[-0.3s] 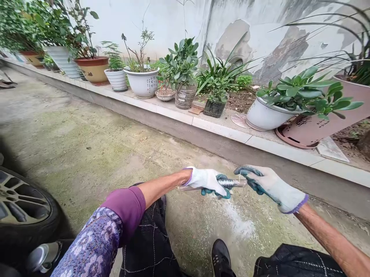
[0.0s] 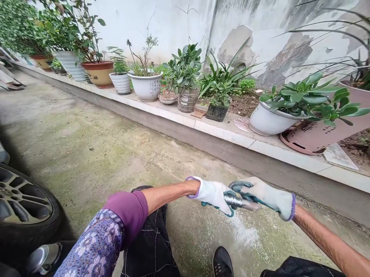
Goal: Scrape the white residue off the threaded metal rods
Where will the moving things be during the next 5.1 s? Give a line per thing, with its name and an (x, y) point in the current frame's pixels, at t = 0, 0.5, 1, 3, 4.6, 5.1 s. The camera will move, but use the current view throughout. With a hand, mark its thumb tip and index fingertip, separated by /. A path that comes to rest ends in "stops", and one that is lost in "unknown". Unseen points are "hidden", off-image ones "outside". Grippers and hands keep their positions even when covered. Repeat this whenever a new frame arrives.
long rod wrapped with silvery thread: (231, 200) (215, 176) (226, 164) (234, 172) (178, 137) (217, 165)
thin dark rod with a pale thread band: (251, 237) (256, 237) (235, 203) (236, 198) hidden hidden
left hand: (232, 215)/(231, 208) (210, 179)/(210, 178) (224, 174)/(223, 171) unknown
right hand: (235, 192)/(232, 193) (232, 178)/(230, 181) (237, 184)/(233, 187) (245, 180)/(239, 180) unknown

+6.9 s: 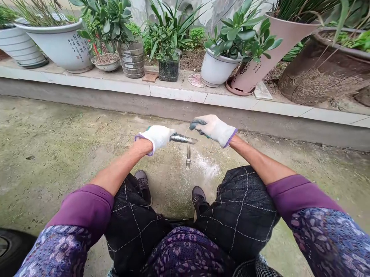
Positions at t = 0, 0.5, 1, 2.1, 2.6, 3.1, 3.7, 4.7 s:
long rod wrapped with silvery thread: (177, 138) (173, 132) (176, 118) hidden (185, 125) (188, 129) (191, 138) (184, 144)
thin dark rod with a pale thread band: (188, 156) (190, 165) (191, 164) (188, 162) (194, 160) (193, 167) (196, 159) (194, 173)
left hand: (169, 139)/(170, 139) (168, 134)/(168, 135) (179, 131)/(179, 127) unknown
right hand: (195, 128)/(190, 131) (187, 140)/(185, 143) (196, 127)/(193, 129) (197, 129)/(191, 131) (197, 139)/(192, 141) (201, 128)/(199, 131) (204, 129)/(199, 130) (206, 128)/(202, 129)

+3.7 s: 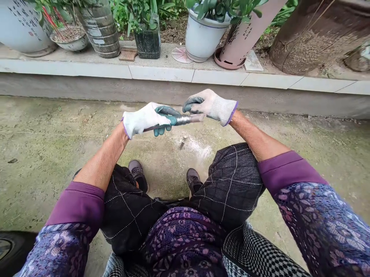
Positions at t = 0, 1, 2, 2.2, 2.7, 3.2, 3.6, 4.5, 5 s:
long rod wrapped with silvery thread: (175, 122) (170, 129) (162, 106) (160, 116) (158, 102) (160, 104) (162, 107) (167, 115) (148, 103)
thin dark rod with a pale thread band: (183, 143) (183, 158) (181, 155) (174, 157) (173, 150) (176, 153) (165, 148) (162, 150) (161, 150)
left hand: (175, 123)/(178, 118) (166, 138)/(173, 126) (164, 119)/(164, 116) (154, 120)/(155, 120) (162, 114)/(162, 111) unknown
right hand: (189, 111)/(184, 113) (192, 109)/(188, 111) (183, 116)/(180, 119) (180, 119)/(179, 123) (176, 118)/(171, 120) (181, 113)/(176, 116) (167, 100)/(169, 102) (175, 87)/(168, 99) (165, 120)/(165, 124)

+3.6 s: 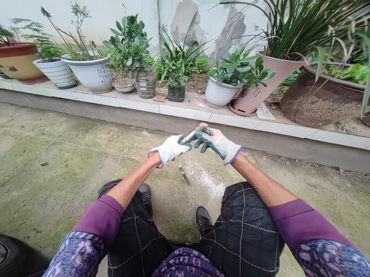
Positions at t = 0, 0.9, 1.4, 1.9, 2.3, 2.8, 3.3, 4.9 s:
long rod wrapped with silvery thread: (187, 139) (193, 148) (175, 134) (188, 156) (170, 142) (182, 136) hidden (185, 138)
thin dark rod with a pale thread band: (184, 175) (181, 176) (180, 177) (204, 179) (199, 178) (192, 177) (201, 177) (199, 179)
left hand: (193, 150)/(190, 147) (195, 154)/(206, 171) (174, 146)/(173, 148) (179, 160)/(178, 161) (164, 144)/(165, 145) (183, 144)/(181, 146) unknown
right hand: (193, 135)/(193, 136) (203, 129)/(195, 136) (188, 150)/(187, 154) (204, 149)/(202, 151) (192, 158)/(189, 160) (195, 154)/(191, 155) (205, 155)/(201, 156) (198, 157)/(193, 158)

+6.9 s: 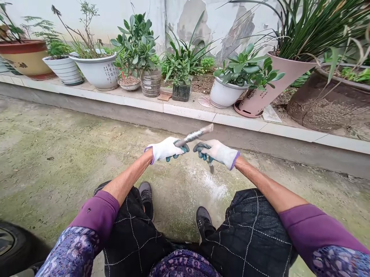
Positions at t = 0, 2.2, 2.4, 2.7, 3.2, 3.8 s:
long rod wrapped with silvery thread: (188, 138) hidden (190, 138) (196, 131) (194, 122) (200, 127)
thin dark rod with a pale thread band: (211, 168) (189, 178) (211, 180) (206, 163) (167, 139) (197, 173)
right hand: (200, 152)/(194, 153) (207, 147)/(201, 148) (205, 149)/(198, 146) (205, 141)/(202, 134) (197, 143)/(198, 128) (207, 136)/(207, 126)

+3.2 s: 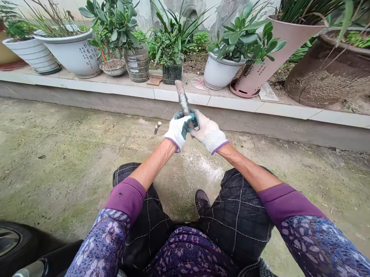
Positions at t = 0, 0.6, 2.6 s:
long rod wrapped with silvery thread: (186, 106) (192, 111) (224, 106)
thin dark rod with a pale thread band: (157, 128) (191, 160) (205, 176)
right hand: (190, 129)/(190, 113) (199, 120)/(199, 110) (227, 115)/(223, 114)

